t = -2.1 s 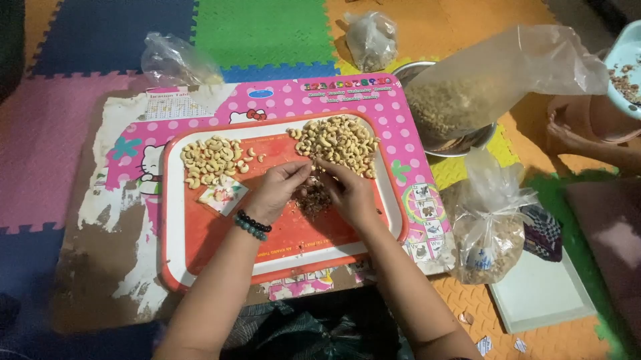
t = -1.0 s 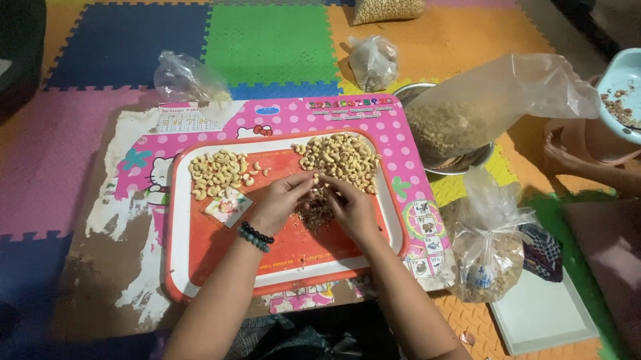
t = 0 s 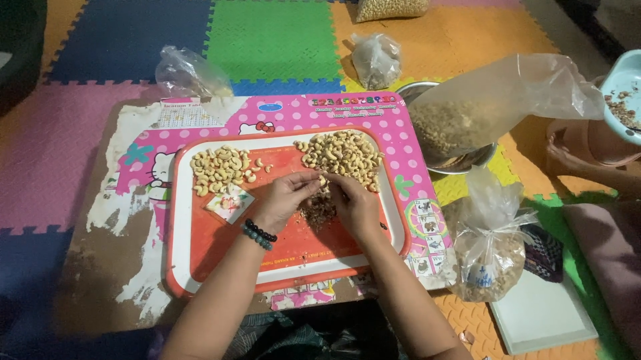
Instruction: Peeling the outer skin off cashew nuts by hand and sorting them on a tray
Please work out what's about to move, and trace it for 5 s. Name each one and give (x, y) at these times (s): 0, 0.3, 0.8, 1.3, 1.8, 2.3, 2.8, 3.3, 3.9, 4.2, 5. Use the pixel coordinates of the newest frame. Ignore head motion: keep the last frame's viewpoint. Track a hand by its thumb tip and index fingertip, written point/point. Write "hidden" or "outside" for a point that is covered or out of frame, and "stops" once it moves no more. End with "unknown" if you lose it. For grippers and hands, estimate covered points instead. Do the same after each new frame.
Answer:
left hand: (319, 183)/(319, 176) (319, 179)/(318, 174) (277, 163)/(271, 149) (317, 195)/(326, 189) (315, 193)/(319, 188) (314, 194)/(318, 182) (323, 180)/(322, 167) (328, 182)/(326, 172) stops
right hand: (335, 185)/(327, 173) (330, 191)/(325, 177) (346, 183)/(342, 170) (348, 185)/(346, 173) (354, 180)/(351, 170) (349, 181)/(350, 162) (342, 180)/(342, 167) (335, 185)/(333, 171) (335, 191)/(331, 176) (337, 189)/(332, 176) (342, 185)/(335, 173)

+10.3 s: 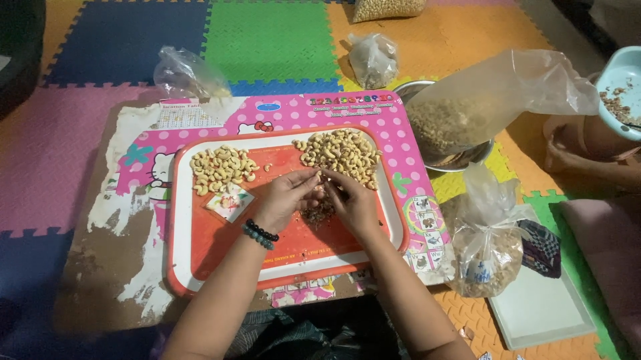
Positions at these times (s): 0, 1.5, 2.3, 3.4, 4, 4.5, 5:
right hand: (328, 185)/(325, 171) (346, 176)/(342, 162) (328, 186)/(336, 157) (327, 184)/(324, 167) (324, 188)/(320, 175) (325, 191)/(320, 177) (324, 187)/(323, 169)

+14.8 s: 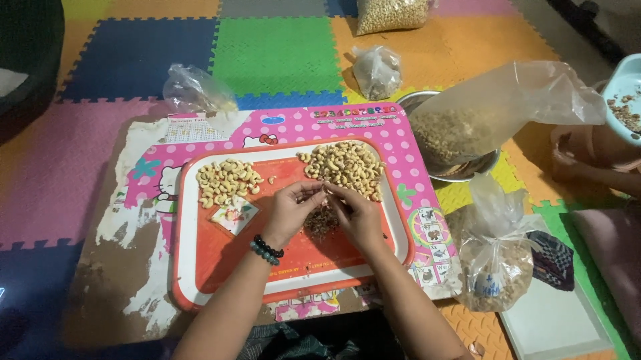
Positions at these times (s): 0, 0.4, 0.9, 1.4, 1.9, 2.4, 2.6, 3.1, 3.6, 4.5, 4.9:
cashew nut: (324, 186) (323, 189) (323, 187) (324, 190) (297, 175) (271, 161) stops
cashew nut: hidden hidden hidden hidden hidden hidden (323, 196) (321, 183) (323, 187) (328, 189) (331, 193)
left hand: (325, 194)/(322, 184) (322, 193)/(317, 183) (320, 193)/(316, 188) (322, 195)/(320, 194) (275, 175)/(269, 158) (317, 219)/(325, 207) (322, 204)/(326, 195) (315, 187)/(317, 183) (325, 193)/(321, 182) (328, 198)/(326, 189) (328, 200)/(326, 192)
right hand: (333, 198)/(328, 186) (339, 194)/(334, 183) (330, 196)/(327, 182) (333, 198)/(327, 187) (349, 185)/(347, 173) (344, 188)/(343, 175) (343, 189)/(343, 175) (330, 196)/(326, 182) (334, 192)/(332, 175) (332, 196)/(334, 189) (335, 194)/(334, 192)

